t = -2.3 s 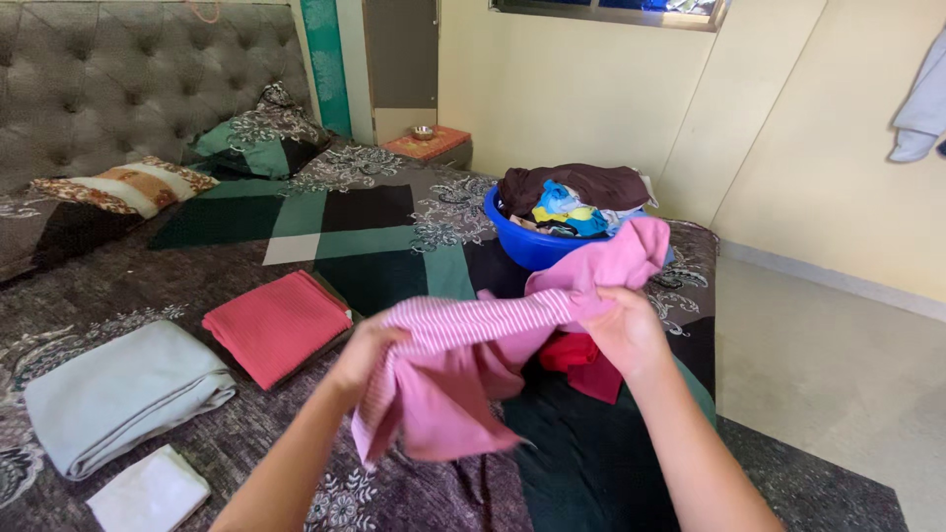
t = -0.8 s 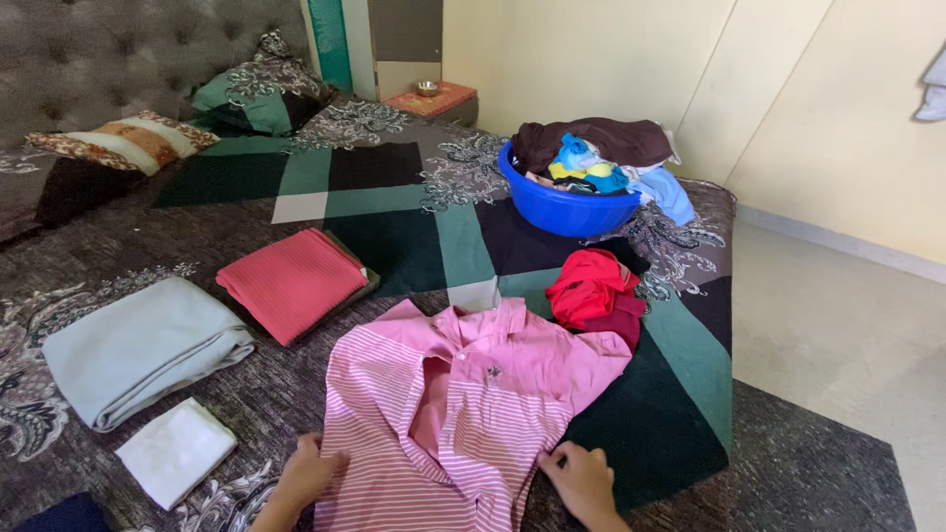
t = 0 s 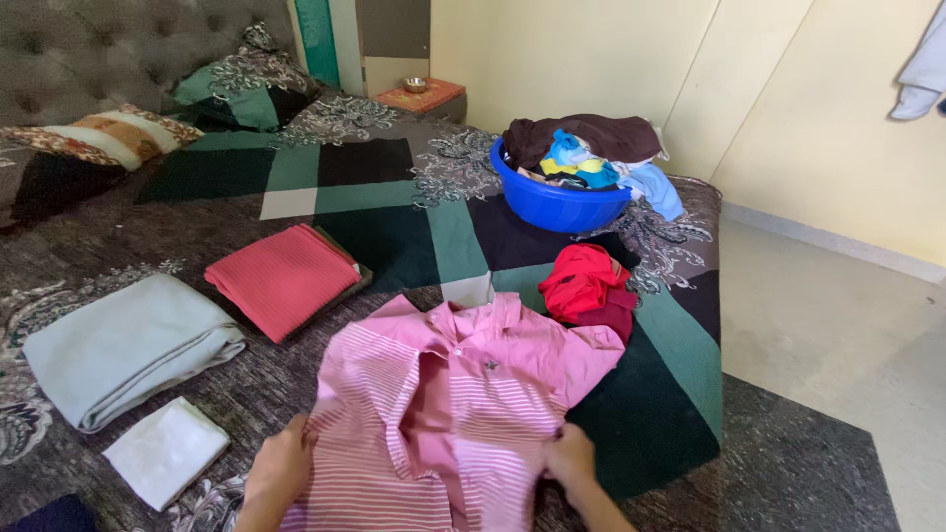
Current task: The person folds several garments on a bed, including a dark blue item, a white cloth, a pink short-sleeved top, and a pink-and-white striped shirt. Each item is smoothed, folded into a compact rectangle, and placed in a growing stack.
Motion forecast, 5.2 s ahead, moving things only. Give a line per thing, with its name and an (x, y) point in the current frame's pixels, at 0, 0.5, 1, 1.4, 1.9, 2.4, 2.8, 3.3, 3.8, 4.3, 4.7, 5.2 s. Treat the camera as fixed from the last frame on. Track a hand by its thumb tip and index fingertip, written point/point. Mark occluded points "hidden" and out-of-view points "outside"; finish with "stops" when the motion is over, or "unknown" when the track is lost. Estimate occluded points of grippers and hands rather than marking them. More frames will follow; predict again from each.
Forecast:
pink-and-white striped shirt: (451, 417) (480, 427) (486, 417) (488, 411) (486, 345) (484, 377) (481, 396) (483, 405) (486, 406) (481, 408) stops
left hand: (314, 433)/(305, 420) (358, 485)/(353, 465) (371, 364)/(342, 336) (386, 356)/(407, 313) (387, 279)/(375, 234) (404, 422)/(395, 382) (364, 510)/(370, 452) (321, 517)/(340, 486) (334, 504)/(335, 494) (313, 522)/(306, 509) outside/(291, 522) (303, 527)/(310, 512)
right hand: (538, 441)/(547, 438) (602, 400)/(612, 382) (590, 359)/(602, 335) (555, 359)/(554, 337) (603, 266)/(615, 223) (551, 404)/(563, 371) (567, 472)/(584, 433) (567, 518)/(598, 491) (595, 482)/(597, 483) (587, 494)/(582, 516) outside outside

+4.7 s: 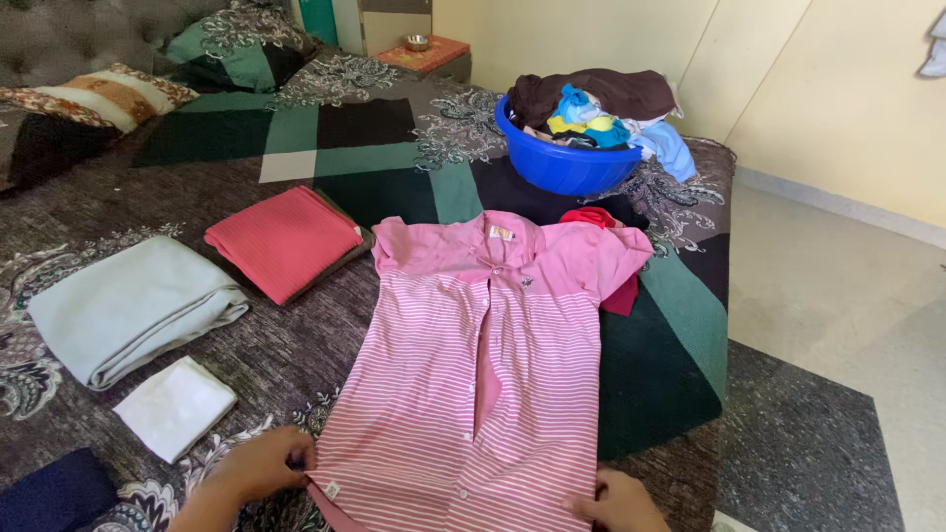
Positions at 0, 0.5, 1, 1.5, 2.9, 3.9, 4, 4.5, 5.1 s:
pink-and-white striped shirt: (483, 369) (485, 369) (481, 371) (474, 373) (480, 364) (484, 358) (483, 359) (481, 357) (481, 351)
left hand: (308, 484)/(303, 471) (314, 475)/(320, 462) (312, 462)/(313, 457) (296, 485)/(304, 479) (470, 439)/(458, 438) (465, 456)/(455, 455) (460, 456)/(450, 456) (462, 445)/(449, 446) (453, 433)/(433, 393)
right hand: (567, 499)/(588, 493) (513, 521)/(515, 511) outside outside (496, 405)/(508, 368) (482, 367)/(496, 351) (473, 373)/(493, 347) (466, 403)/(488, 367) (489, 405)/(510, 366)

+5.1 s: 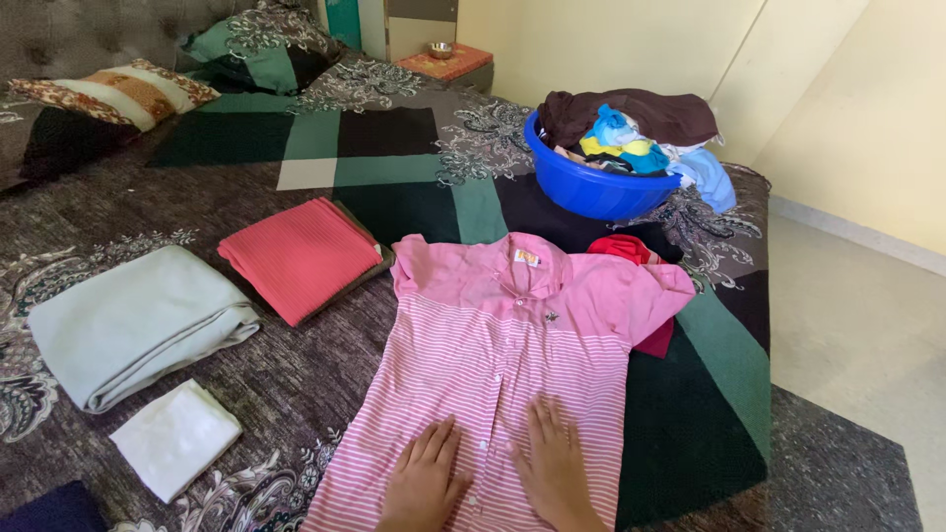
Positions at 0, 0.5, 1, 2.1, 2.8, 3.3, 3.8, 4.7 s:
left hand: (473, 473)/(452, 426) (509, 410)/(491, 370) (575, 336)/(563, 303) (630, 362)/(633, 307) (562, 337)/(547, 303) (416, 286)/(403, 269) (417, 276)/(407, 275) (355, 268)/(330, 271)
right hand: (511, 444)/(534, 401) (607, 351)/(620, 316) (643, 309)/(666, 282) (706, 340)/(721, 325) (608, 341)/(626, 304) (591, 341)/(607, 312) (530, 346)/(549, 313) (532, 344)/(551, 312)

